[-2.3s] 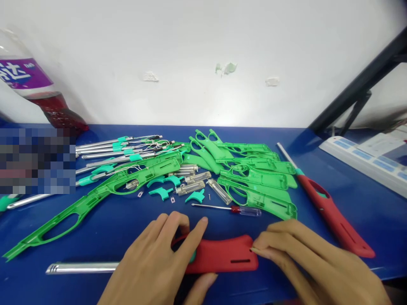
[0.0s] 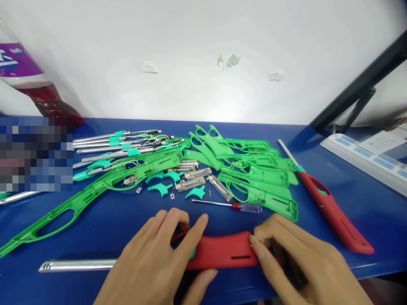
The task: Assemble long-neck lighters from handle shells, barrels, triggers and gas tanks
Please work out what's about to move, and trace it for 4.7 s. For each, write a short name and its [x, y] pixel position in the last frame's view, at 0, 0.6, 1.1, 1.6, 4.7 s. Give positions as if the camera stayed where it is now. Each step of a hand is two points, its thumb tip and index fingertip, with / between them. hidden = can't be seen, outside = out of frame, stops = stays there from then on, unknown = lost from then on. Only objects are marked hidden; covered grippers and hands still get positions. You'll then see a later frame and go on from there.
small screwdriver with red and purple handle: [235, 206] [235, 206] [235, 206] [235, 206] [279, 229]
left hand: [199, 261]/[205, 219] [200, 258]/[203, 217] [201, 260]/[203, 219] [200, 257]/[201, 216] [201, 252]/[202, 215]
right hand: [255, 242]/[257, 255] [253, 241]/[259, 257] [250, 243]/[262, 265] [252, 222]/[250, 208] [268, 228]/[281, 210]

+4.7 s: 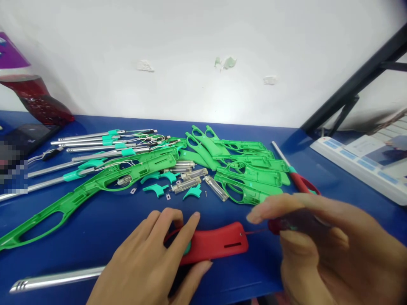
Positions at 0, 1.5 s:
red long-neck lighter: [198, 246] [179, 236]
left hand: [198, 251]/[199, 214] [38, 268]/[133, 207]

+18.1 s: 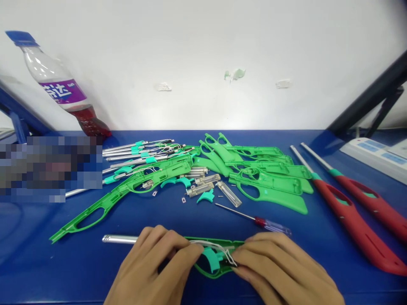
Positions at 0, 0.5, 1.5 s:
right hand: [239, 262]/[231, 255] [243, 270]/[233, 262] [248, 277]/[231, 264]

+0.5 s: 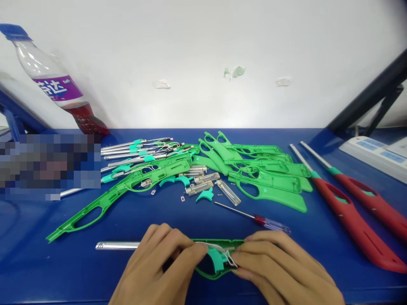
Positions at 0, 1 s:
right hand: [242, 268]/[232, 261] [247, 275]/[230, 262]

